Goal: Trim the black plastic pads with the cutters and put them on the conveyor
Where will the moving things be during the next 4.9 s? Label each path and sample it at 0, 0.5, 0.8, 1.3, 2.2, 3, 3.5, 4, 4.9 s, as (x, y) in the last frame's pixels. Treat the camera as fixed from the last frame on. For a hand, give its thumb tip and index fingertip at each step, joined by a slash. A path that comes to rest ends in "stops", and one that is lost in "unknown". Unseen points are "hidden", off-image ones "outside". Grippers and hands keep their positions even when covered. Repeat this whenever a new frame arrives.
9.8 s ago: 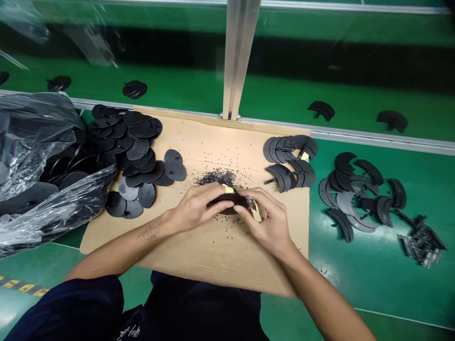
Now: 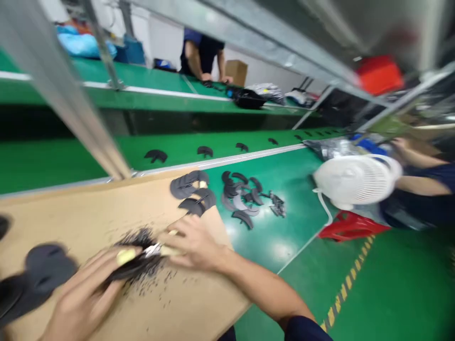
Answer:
yellow-handled cutters: (161, 250) (162, 238) (162, 240) (160, 241) (162, 235) (164, 248) (163, 258) (170, 249) hidden
black oval pad: (128, 267) (135, 254) (135, 259) (134, 260) (128, 247) outside stops
black curved pad with stem: (139, 262) (148, 249) (148, 255) (146, 255) (139, 244) outside stops
black curved pad with stem: (156, 155) (156, 155) (156, 155) (156, 155) (156, 155) (156, 155) (129, 151) hidden hidden
black oval pad: (54, 272) (54, 272) (54, 272) (54, 272) (54, 272) (54, 272) (54, 272) (54, 272) (75, 242)
left hand: (126, 262)/(141, 244) (126, 252)/(137, 239) (128, 256)/(138, 242) (129, 256)/(138, 243) (117, 252)/(123, 243) (88, 145)/(79, 149) (136, 147)/(125, 151) unknown
right hand: (166, 252)/(157, 235) (162, 239)/(152, 228) (162, 241)/(150, 230) (163, 239)/(147, 231) (160, 232)/(151, 225) (169, 249)/(159, 236) (170, 246)/(161, 243) (174, 246)/(158, 230) unknown

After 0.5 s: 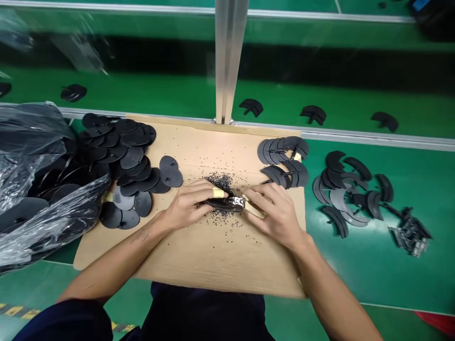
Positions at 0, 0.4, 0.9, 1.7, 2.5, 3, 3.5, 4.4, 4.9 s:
yellow-handled cutters: (245, 204) (245, 205) (243, 205) (247, 201) (241, 211) (238, 219) (252, 218) hidden hidden
black oval pad: (220, 204) (220, 208) (219, 209) (218, 198) (137, 90) stops
black curved pad with stem: (230, 206) (230, 211) (229, 210) (228, 199) (141, 89) stops
black curved pad with stem: (250, 106) (250, 106) (250, 106) (250, 106) (250, 106) (234, 105) hidden hidden hidden
black oval pad: (172, 177) (172, 177) (172, 177) (172, 177) (172, 177) (172, 177) (172, 177) (190, 174) (223, 182)
left hand: (218, 199)/(231, 195) (219, 204)/(231, 198) (220, 204)/(231, 199) (219, 199)/(219, 192) (207, 92)/(197, 96) (240, 102)/(228, 105) unknown
right hand: (244, 204)/(239, 190) (244, 206)/(237, 191) (244, 204)/(235, 190) (246, 198)/(239, 186) (244, 215)/(241, 200) (247, 213)/(240, 205) (254, 216)/(248, 195) unknown

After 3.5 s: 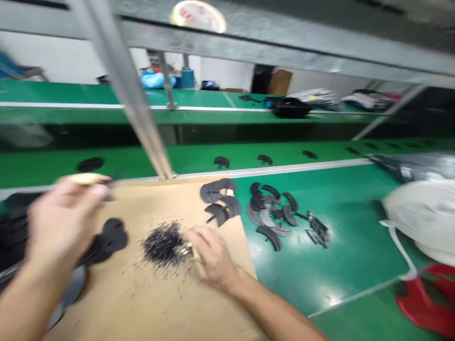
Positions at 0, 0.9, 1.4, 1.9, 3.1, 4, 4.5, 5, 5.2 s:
yellow-handled cutters: (192, 251) hidden hidden (204, 220) (199, 227) (195, 244) (194, 240) (192, 238) (194, 244)
black curved pad with stem: hidden hidden hidden (184, 222) (179, 232) (175, 240) (171, 237) (169, 237) (169, 242)
black oval pad: (116, 239) (128, 224) (168, 224) (163, 225) (169, 234) (168, 243) (163, 241) (163, 241) (161, 246)

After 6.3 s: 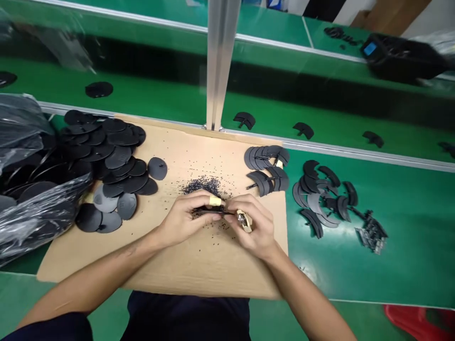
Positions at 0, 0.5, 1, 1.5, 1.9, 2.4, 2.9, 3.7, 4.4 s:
yellow-handled cutters: (244, 221) (234, 207) (233, 209) (232, 208) (239, 202) (254, 215) (235, 208) (238, 200) (238, 204)
black curved pad with stem: (218, 211) (217, 205) (217, 207) (217, 205) (219, 197) (224, 204) (227, 210) (208, 194) (162, 88)
black oval pad: (206, 210) (207, 205) (207, 208) (208, 205) (206, 197) (215, 201) (217, 208) (193, 192) (156, 87)
left hand: (220, 214)/(225, 203) (214, 207)/(223, 199) (214, 213)/(223, 204) (216, 213)/(222, 203) (211, 201)/(214, 192) (201, 199)/(221, 194) (208, 206)/(225, 200) (206, 192)/(214, 189) (160, 105)/(163, 96)
right hand: (228, 213)/(227, 208) (233, 205)/(226, 196) (234, 200)/(228, 195) (242, 200)/(232, 201) (233, 200)/(229, 194) (239, 207)/(230, 202) (240, 198)/(230, 196) (239, 197)/(231, 189) (242, 199)/(230, 191)

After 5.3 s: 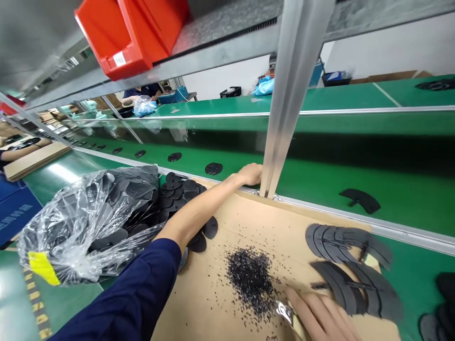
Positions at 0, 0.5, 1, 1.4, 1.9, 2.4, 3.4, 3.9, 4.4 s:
yellow-handled cutters: (286, 332) outside outside outside outside outside outside stops
black curved pad with stem: (250, 197) (223, 204) (254, 311) (288, 323) (281, 336) outside (261, 339) outside outside
black oval pad: (210, 227) (210, 227) (207, 235) (235, 275) (254, 313) (254, 315) (248, 324) (250, 328) (250, 330)

